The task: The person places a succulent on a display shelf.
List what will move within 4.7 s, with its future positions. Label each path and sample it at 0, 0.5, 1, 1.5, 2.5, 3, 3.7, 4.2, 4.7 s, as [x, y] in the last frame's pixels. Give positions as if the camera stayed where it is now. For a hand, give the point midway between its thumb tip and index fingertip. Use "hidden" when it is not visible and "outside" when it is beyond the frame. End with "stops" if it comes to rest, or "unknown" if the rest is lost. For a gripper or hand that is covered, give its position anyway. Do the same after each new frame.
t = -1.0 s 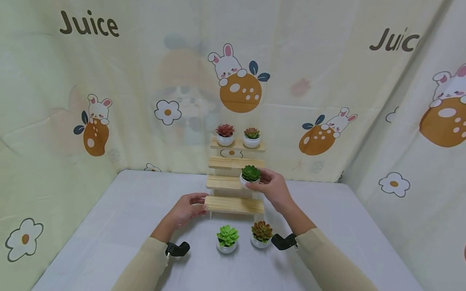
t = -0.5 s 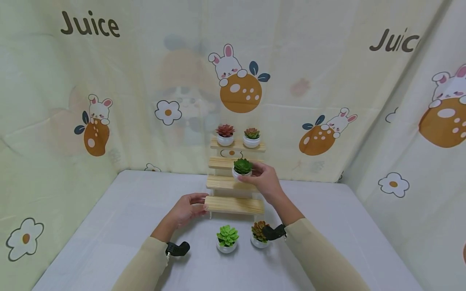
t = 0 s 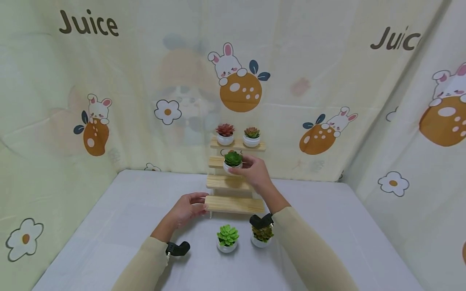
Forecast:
dark green succulent in white pot: [233, 162] [228, 156] stops
right hand: [239, 162] [235, 156] [233, 155] [233, 156] [244, 160] [256, 170] [267, 194] [268, 212] [269, 222]

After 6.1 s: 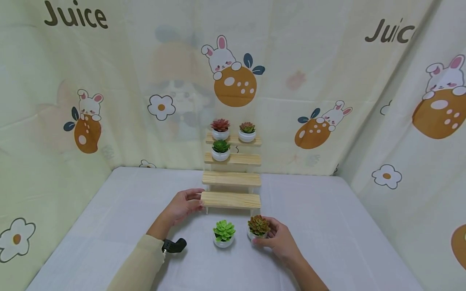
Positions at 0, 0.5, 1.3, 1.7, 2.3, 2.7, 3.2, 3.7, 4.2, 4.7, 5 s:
brownish-green succulent in white pot: [258, 229] [258, 229] [260, 224] [257, 218] [255, 207] [254, 197] [253, 183] [251, 169] [250, 156] [248, 151] [247, 151]
right hand: [262, 226] [262, 226] [264, 221] [261, 215] [260, 204] [259, 195] [258, 183] [256, 169] [255, 156] [254, 152] [253, 151]

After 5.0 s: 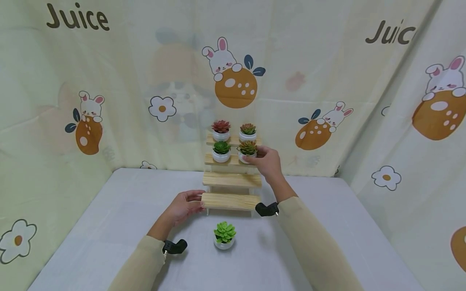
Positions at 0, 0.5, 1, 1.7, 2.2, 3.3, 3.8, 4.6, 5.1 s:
light green succulent in white pot: [224, 235] [224, 235] [224, 235] [224, 235] [224, 235] [224, 234] [224, 234] [227, 223] [226, 209]
right hand: [254, 152] [254, 153] [259, 155] [255, 187] [244, 218] [229, 233] [230, 232] [232, 221] [232, 206]

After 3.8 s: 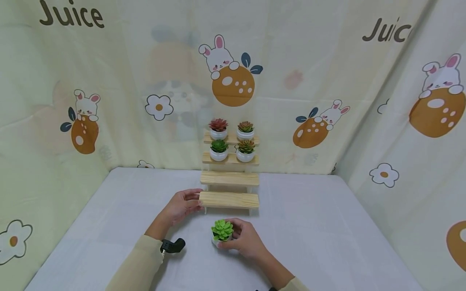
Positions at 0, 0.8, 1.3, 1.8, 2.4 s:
light green succulent in white pot: [222, 233] [225, 222] [224, 208] [222, 193] [220, 180]
right hand: [227, 231] [230, 219] [229, 205] [228, 190] [227, 179]

